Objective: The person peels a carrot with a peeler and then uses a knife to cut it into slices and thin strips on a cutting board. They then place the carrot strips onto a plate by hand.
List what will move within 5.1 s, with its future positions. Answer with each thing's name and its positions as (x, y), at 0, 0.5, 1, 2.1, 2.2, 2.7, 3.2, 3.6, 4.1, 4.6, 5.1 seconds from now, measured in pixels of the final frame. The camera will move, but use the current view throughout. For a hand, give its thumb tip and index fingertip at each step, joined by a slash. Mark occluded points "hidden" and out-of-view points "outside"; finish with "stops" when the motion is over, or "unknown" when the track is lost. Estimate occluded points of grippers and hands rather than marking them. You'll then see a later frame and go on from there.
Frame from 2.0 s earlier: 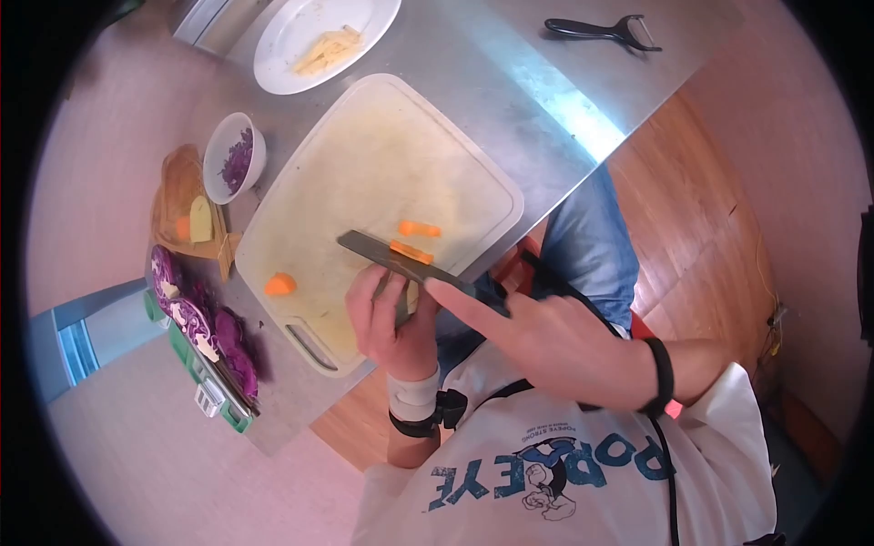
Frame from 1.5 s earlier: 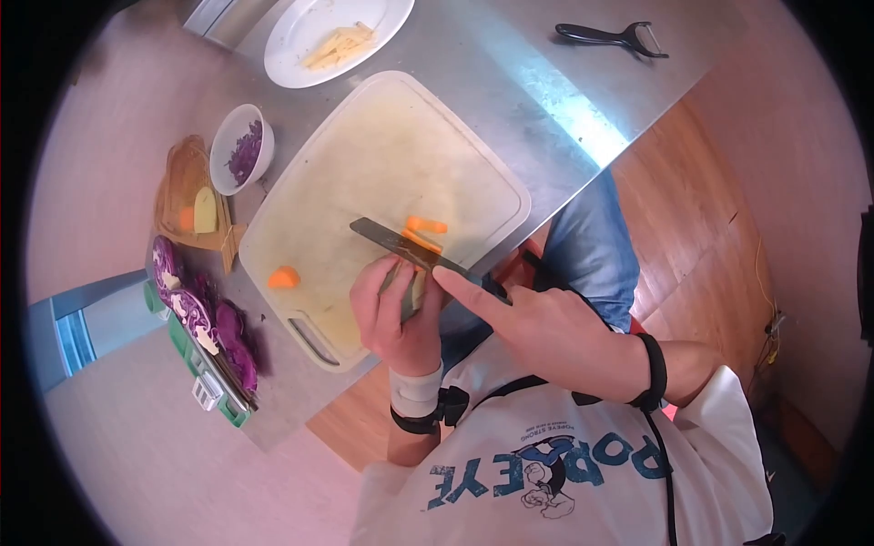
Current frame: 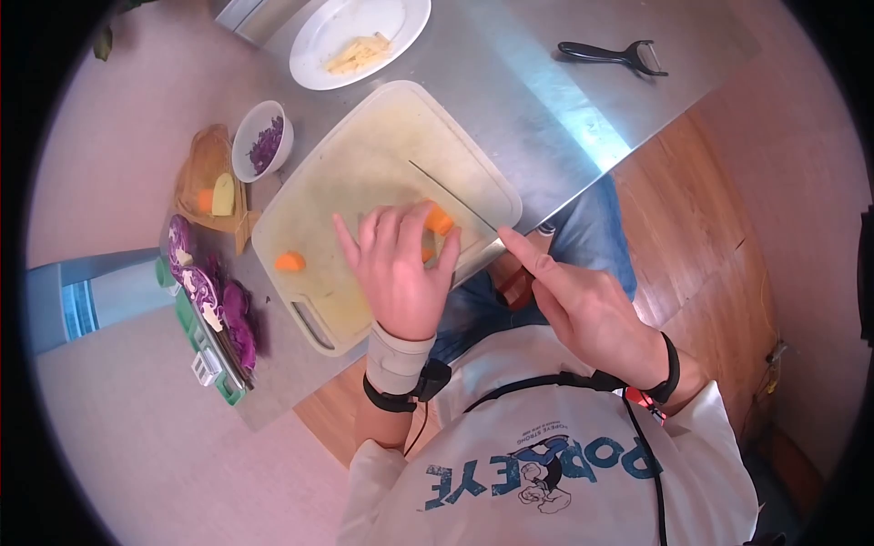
black kitchen knife: (472, 213) (486, 204) (491, 212) (673, 178) (676, 178) (612, 376) (506, 266) (455, 219) (446, 226) (436, 235) (424, 256)
thin carrot sliver: (426, 223) (434, 224) (432, 225) (504, 187) (507, 185) hidden hidden hidden hidden hidden hidden
carrot slice: (438, 218) (406, 192) (413, 188) stops
left hand: (447, 233)/(429, 209) (417, 216)/(406, 205) (425, 232)/(422, 220) (516, 225)/(514, 224) (497, 192)/(497, 194) (546, 290)/(550, 277) (429, 332)/(435, 317) (404, 278)/(381, 259) (422, 266)/(397, 243) stops
right hand: (539, 290)/(507, 225) (550, 290)/(528, 223) (552, 295)/(533, 230) (672, 273)/(698, 212) (674, 271)/(698, 211) (644, 486)/(566, 307) outside/(335, 493) (516, 302)/(492, 208) (515, 297)/(474, 232) (512, 302)/(467, 240) (518, 325)/(463, 273)

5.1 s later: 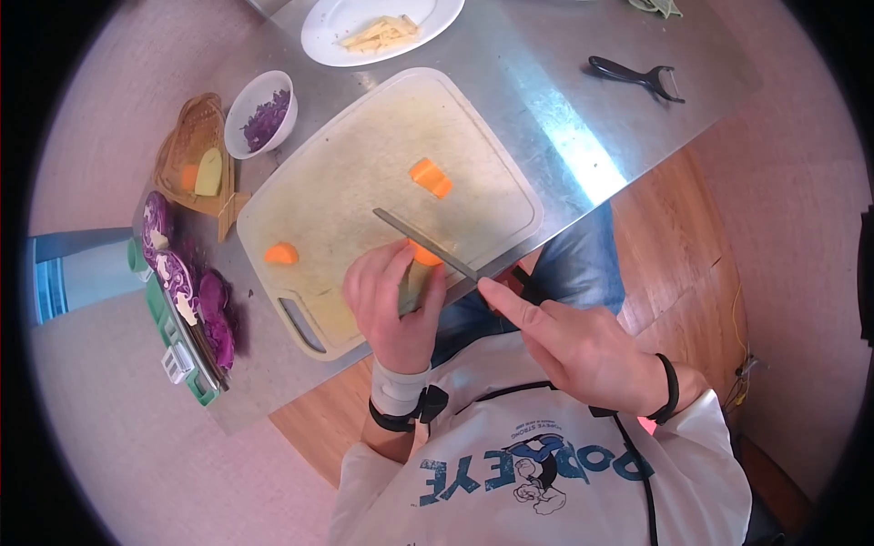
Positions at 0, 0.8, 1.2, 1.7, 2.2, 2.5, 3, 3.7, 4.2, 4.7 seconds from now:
black kitchen knife: (445, 258) (443, 272) (441, 272) (446, 273) (437, 264) (433, 261) (424, 254) (423, 250) (429, 221) (428, 256)
left hand: (435, 272)/(411, 247) (427, 281)/(415, 258) (425, 280)/(415, 261) (427, 283)/(418, 268) (426, 284)/(418, 271) (428, 284)/(419, 270) (431, 284)/(419, 271) (434, 280)/(420, 268) (434, 273)/(423, 260) (435, 276)/(421, 260)
right hand: (537, 334)/(491, 279) (521, 347)/(470, 294) (530, 350)/(469, 292) (537, 355)/(475, 294) (532, 350)/(465, 285) (525, 352)/(460, 284) (511, 342)/(453, 277) (505, 328)/(448, 266) (504, 299)/(461, 237) (515, 324)/(467, 274)

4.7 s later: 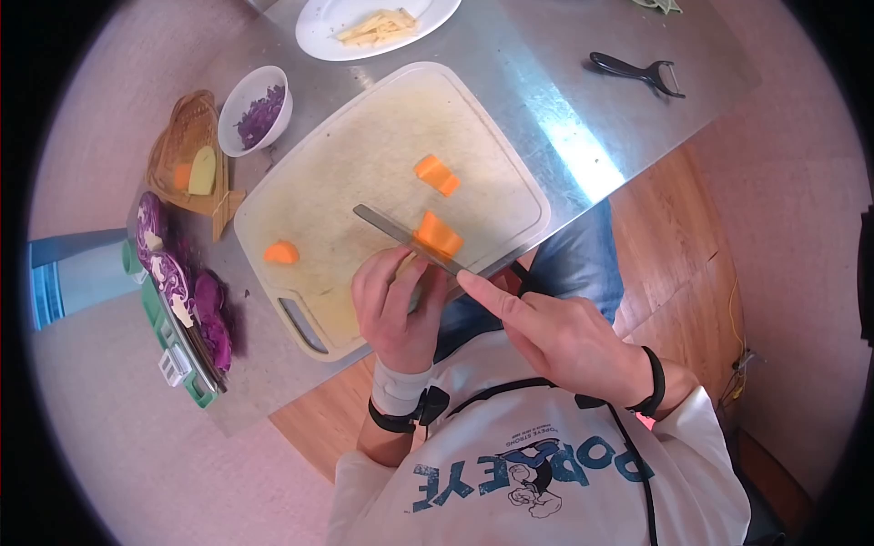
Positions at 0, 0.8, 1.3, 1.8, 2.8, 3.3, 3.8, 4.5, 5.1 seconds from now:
black kitchen knife: (430, 254) (448, 208) (631, 187) (539, 271) (494, 173) (470, 252) (485, 229) (454, 271) (445, 273)
carrot slice: (441, 232) (441, 232) (441, 232) (441, 232) (441, 232) (443, 219) (452, 186) (444, 189) (444, 189)
right hand: (518, 322)/(471, 272) (511, 277)/(481, 188) (690, 235)/(618, 108) (673, 215)/(610, 103) (538, 261)/(512, 169) (544, 313)/(498, 256) (553, 294)/(513, 236) (534, 347)/(497, 288) (523, 350)/(488, 288)

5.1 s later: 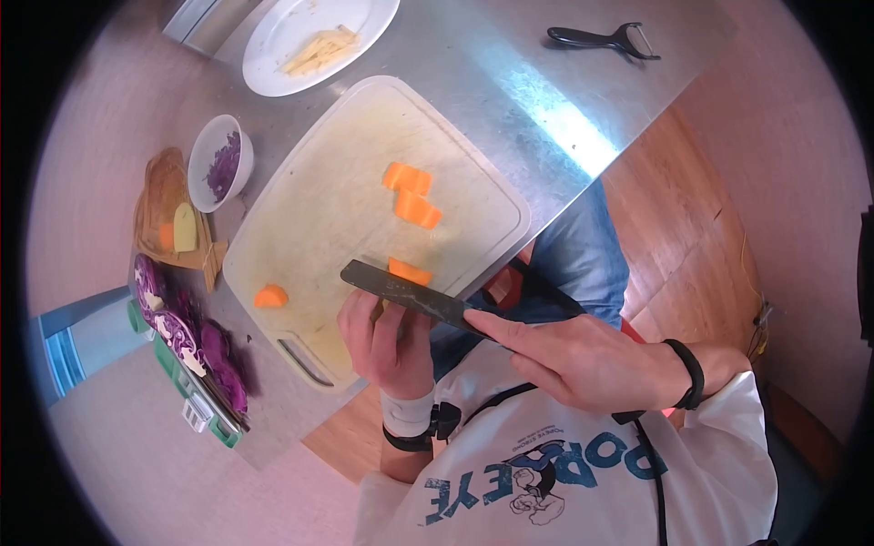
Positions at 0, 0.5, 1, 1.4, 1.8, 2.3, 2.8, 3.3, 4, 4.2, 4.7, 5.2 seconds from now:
black kitchen knife: (427, 300) (427, 300) (425, 300) (427, 298) (432, 299) (418, 293) (412, 287) (416, 284) (441, 240) (440, 227) (429, 293) (428, 301)
left hand: (419, 308)/(405, 295) (413, 313)/(402, 300) (411, 310)/(402, 302) (409, 311)/(401, 303) (417, 305)/(403, 295) (412, 308)/(400, 297) (411, 302)/(400, 293) (409, 295)/(398, 291) (412, 291)/(397, 287) (410, 292)/(395, 285) (415, 297)/(396, 292) (414, 303)/(400, 294)
right hand: (519, 365)/(473, 309) (514, 369)/(480, 312) (514, 363)/(484, 306) (516, 350)/(498, 305) (529, 348)/(504, 308) (514, 344)/(503, 319) (513, 337)/(497, 314) (495, 323)/(493, 309) (499, 280)/(513, 275) (502, 283)/(520, 273) (509, 333)/(504, 312) (510, 340)/(502, 314)

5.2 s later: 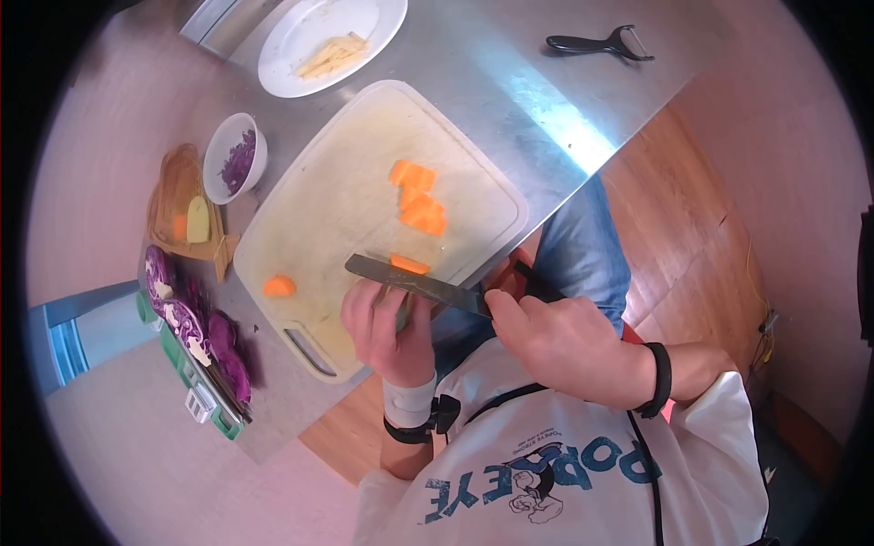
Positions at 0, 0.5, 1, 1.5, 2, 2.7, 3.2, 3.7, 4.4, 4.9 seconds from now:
black kitchen knife: (433, 288) (433, 291) (435, 290) (423, 279) (416, 274) (450, 236) (446, 268) (437, 289) (435, 291) (436, 297)
left hand: (419, 293)/(406, 281) (414, 296)/(403, 286) (414, 297)/(405, 287) (417, 290)/(405, 280) (418, 287)/(405, 280) (415, 284)/(400, 277) (411, 287)/(387, 274) (416, 289)/(400, 285) (420, 294)/(404, 286) (411, 302)/(407, 291)
right hand: (512, 327)/(504, 301) (516, 329)/(516, 318) (520, 331)/(515, 314) (513, 324)/(501, 302) (492, 312)/(491, 301) (515, 285)/(525, 279) (507, 305)/(519, 293) (505, 326)/(514, 311) (514, 329)/(514, 314) (524, 339)/(510, 315)

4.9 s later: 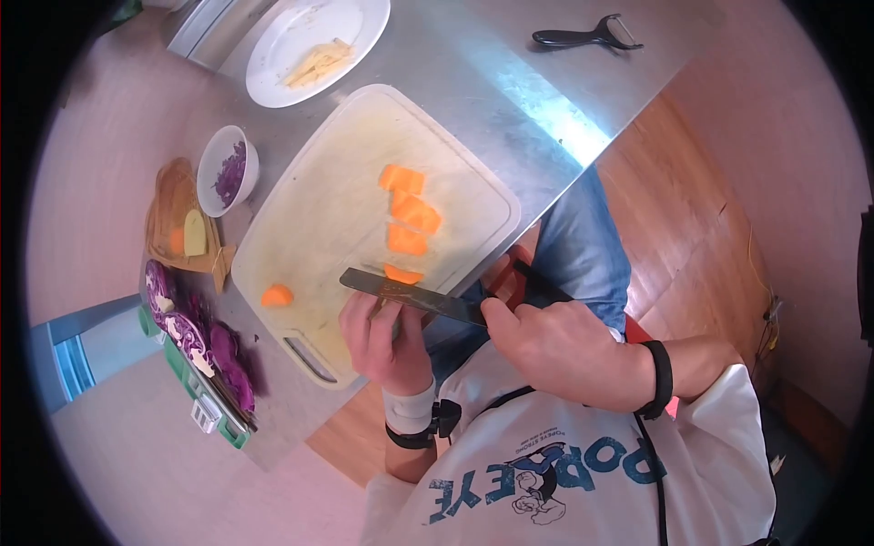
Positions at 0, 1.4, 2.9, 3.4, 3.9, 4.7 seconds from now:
black kitchen knife: (427, 299) (404, 286) (468, 243) (478, 230) (474, 234) (451, 232)
large carrot chunk: (402, 276) (396, 273) (413, 261) (407, 261) (407, 261) (408, 207)
small carrot end piece: (277, 296) (277, 296) (277, 296) (277, 296) (279, 289) (385, 300)
carrot slice: (402, 179) (402, 179) (402, 179) (402, 179) (402, 179) (417, 167)
carrot slice: (407, 240) (407, 240) (407, 240) (407, 240) (407, 240) (412, 190)
left hand: (404, 305)/(398, 294) (407, 299)/(397, 292) (408, 273)/(391, 261) (321, 313)/(301, 302) (286, 310)/(270, 288) (384, 315)/(375, 293)
right hand: (519, 338)/(503, 313) (488, 313)/(479, 304) (527, 287)/(536, 275) (535, 278)/(525, 248) (538, 282)/(529, 255) (518, 261)/(511, 244)

